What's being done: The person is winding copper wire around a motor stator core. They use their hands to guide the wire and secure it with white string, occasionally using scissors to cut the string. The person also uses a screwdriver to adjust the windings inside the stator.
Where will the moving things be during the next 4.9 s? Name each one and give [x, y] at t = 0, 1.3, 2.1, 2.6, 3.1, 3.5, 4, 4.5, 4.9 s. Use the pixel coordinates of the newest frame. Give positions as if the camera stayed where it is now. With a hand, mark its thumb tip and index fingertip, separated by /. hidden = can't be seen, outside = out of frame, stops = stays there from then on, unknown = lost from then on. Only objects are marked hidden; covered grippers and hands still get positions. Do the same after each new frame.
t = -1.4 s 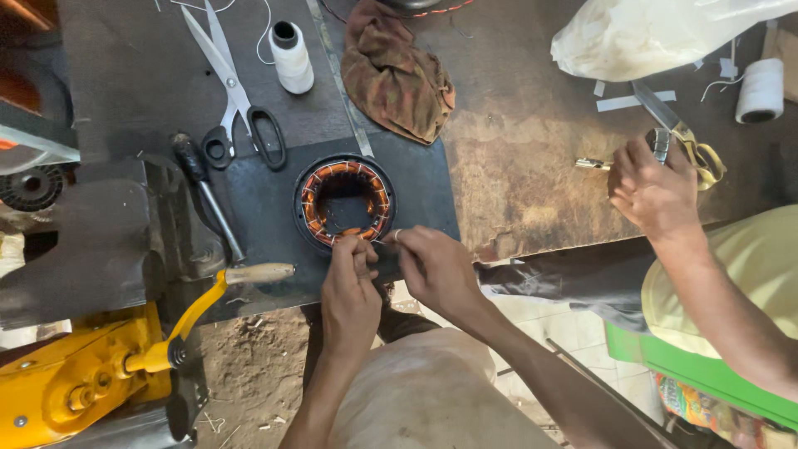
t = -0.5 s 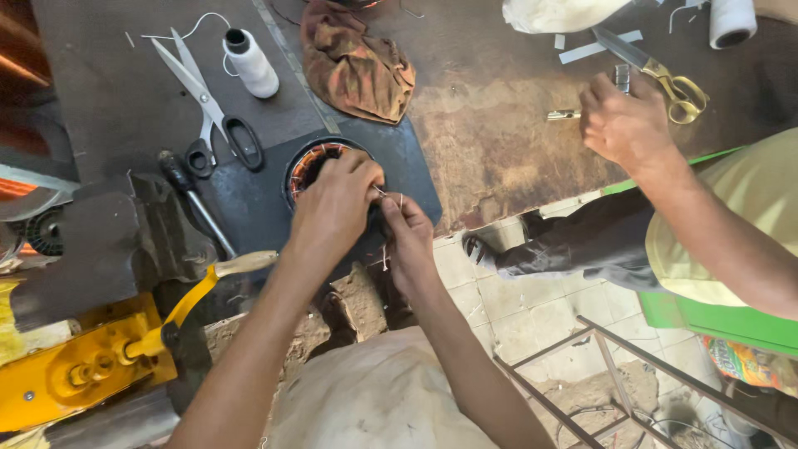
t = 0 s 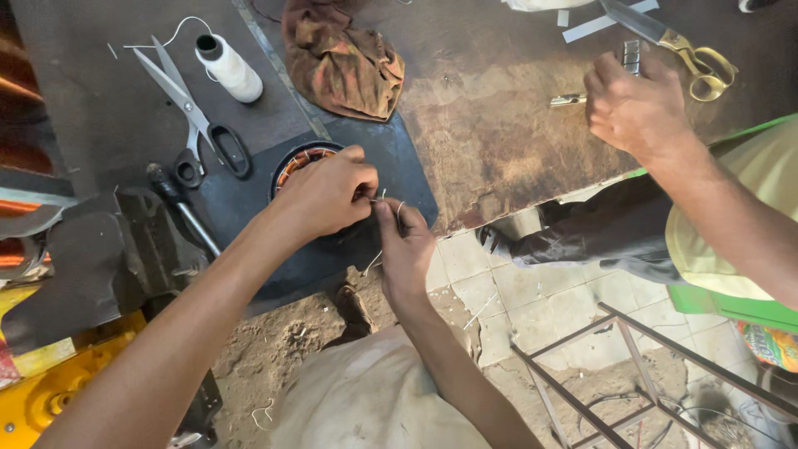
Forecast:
black-handled scissors: [196, 117] [196, 117] [196, 117] [196, 117] [196, 117] [190, 143] [234, 157] [405, 280] [446, 302]
short piece of white string: [389, 210] hidden [377, 230] [338, 267] [345, 256] [330, 268] [324, 247] [332, 240] [346, 245]
loose end of white spool thread: [183, 21] [183, 21] [183, 21] [183, 21] [183, 21] [183, 21] [126, 98] [271, 155] [276, 174]
left hand: [366, 202]/[361, 195] [374, 191]/[372, 185] [357, 255]/[339, 230] [302, 275]/[291, 240] [310, 286]/[294, 259] [306, 268]/[294, 254] [291, 282]/[278, 257] [325, 272]/[298, 270] [319, 258]/[285, 263]
right hand: [380, 205]/[378, 200] [381, 202]/[373, 192] [375, 243]/[372, 229] [361, 269]/[347, 268] [390, 228]/[375, 218] [189, 192]/[196, 141] [263, 196]/[252, 158] [462, 344]/[417, 298] [510, 354]/[461, 303]

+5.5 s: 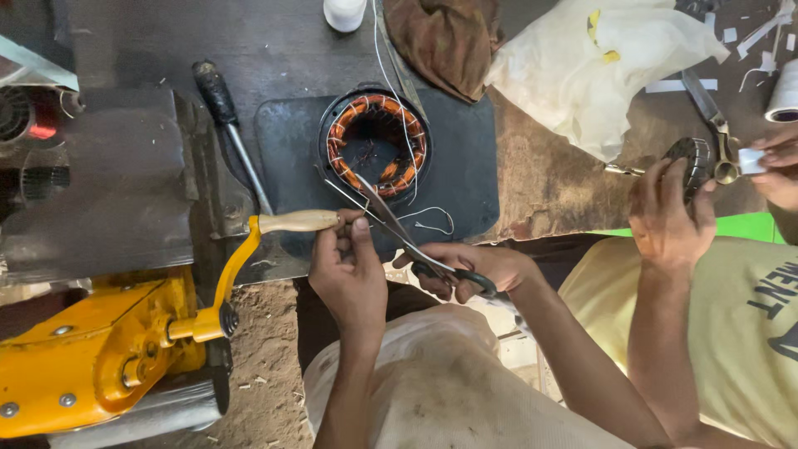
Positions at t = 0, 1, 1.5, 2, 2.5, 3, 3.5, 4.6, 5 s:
black-handled scissors: [407, 244] [465, 125] [467, 140] stops
short piece of white string: [421, 213] [404, 262] [392, 298] [366, 344] [334, 296] [242, 113] [233, 158] stops
thin copper wire needle: hidden hidden [435, 315] [429, 377] [415, 366] [449, 340] [450, 318] [435, 306] [439, 310]
left hand: [361, 220]/[359, 213] [411, 257]/[414, 246] [398, 329]/[391, 287] [316, 362]/[346, 386] [421, 359]/[419, 337] [303, 193]/[255, 153] [391, 309]/[394, 277] [429, 310]/[441, 292] [427, 305]/[428, 288]
right hand: [461, 311]/[398, 265] [490, 182]/[486, 137] [435, 328]/[430, 326] [447, 375]/[428, 369] [440, 383]/[426, 367] [476, 340]/[476, 324] [474, 316]/[470, 311] [440, 332]/[435, 328] [425, 327]/[419, 329]

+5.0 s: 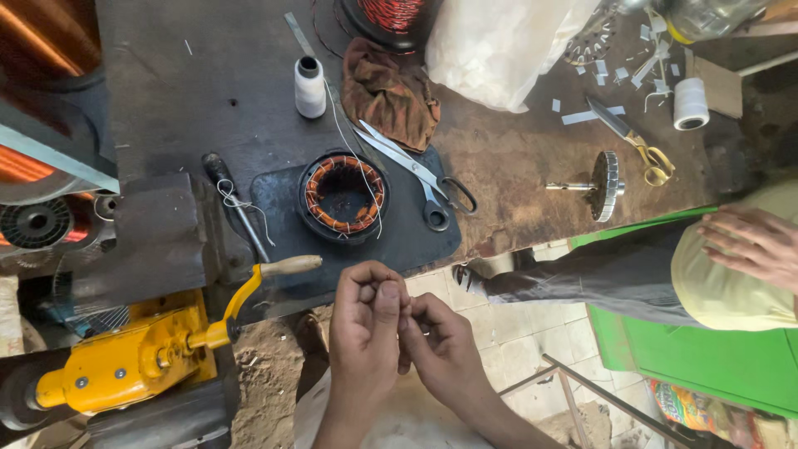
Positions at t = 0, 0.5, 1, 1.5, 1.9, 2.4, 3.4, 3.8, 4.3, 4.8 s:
left hand: [393, 287]/[394, 276] [409, 300]/[396, 283] [404, 299]/[393, 289] [353, 342]/[353, 320] [328, 352]/[323, 333] [324, 359]/[328, 335] [337, 354]/[349, 320] [346, 342]/[351, 317] [348, 337]/[349, 315] [353, 341]/[360, 309]
right hand: [402, 317]/[397, 320] [424, 298]/[421, 285] [414, 293]/[420, 284] [371, 332]/[376, 315] [346, 333]/[339, 327] [355, 336]/[357, 320] [356, 336]/[360, 325] [366, 332]/[369, 319] [367, 334]/[373, 318] [372, 330]/[372, 319]

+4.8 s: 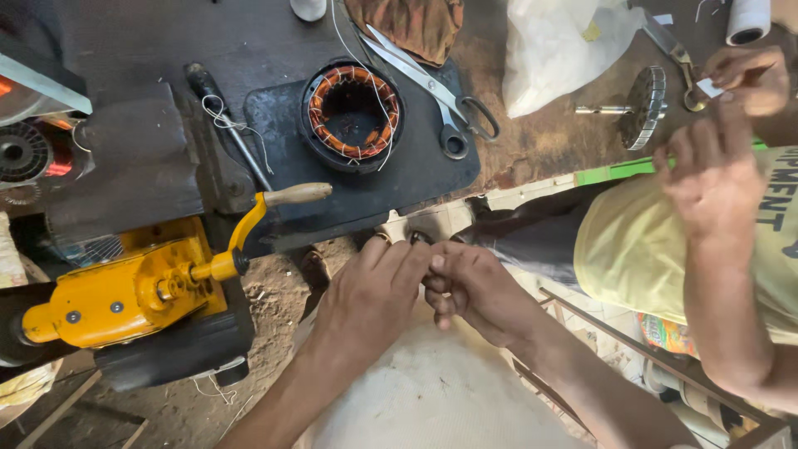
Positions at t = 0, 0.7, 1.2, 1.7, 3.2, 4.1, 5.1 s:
black-handled scissors: [441, 94] [441, 94] [444, 92] [450, 139] [410, 299] [457, 121] [457, 121]
left hand: [412, 282]/[421, 250] [413, 276]/[422, 247] [419, 267]/[414, 251] [410, 261]/[403, 246] [333, 317]/[321, 306] [353, 307]/[344, 286] [373, 294]/[368, 267]
right hand: [427, 271]/[424, 260] [441, 256]/[429, 265] [452, 156]/[467, 121] [467, 173]/[470, 160] [408, 335]/[423, 313] [379, 301]/[364, 289] [386, 279]/[387, 268]

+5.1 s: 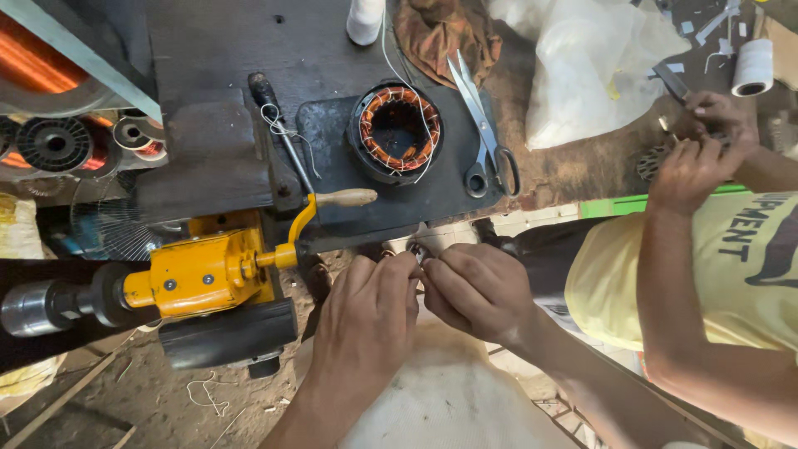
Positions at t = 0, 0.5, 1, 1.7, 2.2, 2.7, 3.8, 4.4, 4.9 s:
thin copper wire needle: hidden hidden hidden [479, 272] hidden hidden [444, 282] [355, 158] [293, 72]
left hand: [413, 291]/[412, 264] [419, 288]/[424, 267] [423, 284]/[429, 263] [465, 267]/[442, 271] [498, 301]/[491, 270] [464, 321]/[465, 322] [416, 315]/[408, 302] [295, 283]/[277, 284] [340, 308]/[326, 306]
right hand: [428, 277]/[433, 266] [447, 285]/[454, 261] [462, 269]/[448, 265] [494, 284]/[509, 295] [555, 325]/[573, 329] [599, 330]/[613, 327] [457, 284]/[472, 279] [303, 94]/[309, 86] [439, 107]/[436, 87]

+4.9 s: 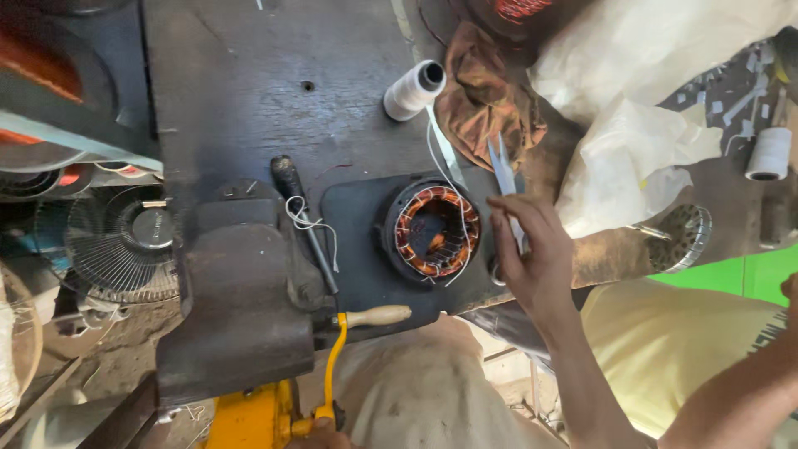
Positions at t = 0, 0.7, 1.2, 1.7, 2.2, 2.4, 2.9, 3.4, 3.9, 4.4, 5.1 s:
copper-wound motor stator: [431, 231] [431, 231] [431, 231] [448, 219] [452, 248] [457, 267] [453, 258] [454, 244] [446, 240] [451, 246] [440, 247]
loose end of white spool thread: [451, 187] [488, 162] [651, 88] [651, 88] [651, 88] [651, 88] hidden hidden hidden hidden hidden
left hand: [353, 405]/[340, 405] [450, 302]/[439, 258] [437, 323]/[424, 291] [456, 366]/[451, 336] [441, 334]/[419, 280] [437, 341]/[427, 292] [437, 301]/[439, 276] [438, 288]/[438, 275] [438, 285]/[438, 274] [452, 291]/[448, 293] [455, 315]/[396, 261]
right hand: [486, 215]/[486, 195] [523, 145]/[519, 146] [500, 215]/[502, 192] [476, 209]/[497, 151] [454, 287]/[442, 281] [482, 308]/[498, 272] [462, 313]/[464, 275] [446, 300]/[453, 265] [457, 288]/[455, 264] [457, 285]/[456, 263] [478, 234]/[477, 240]

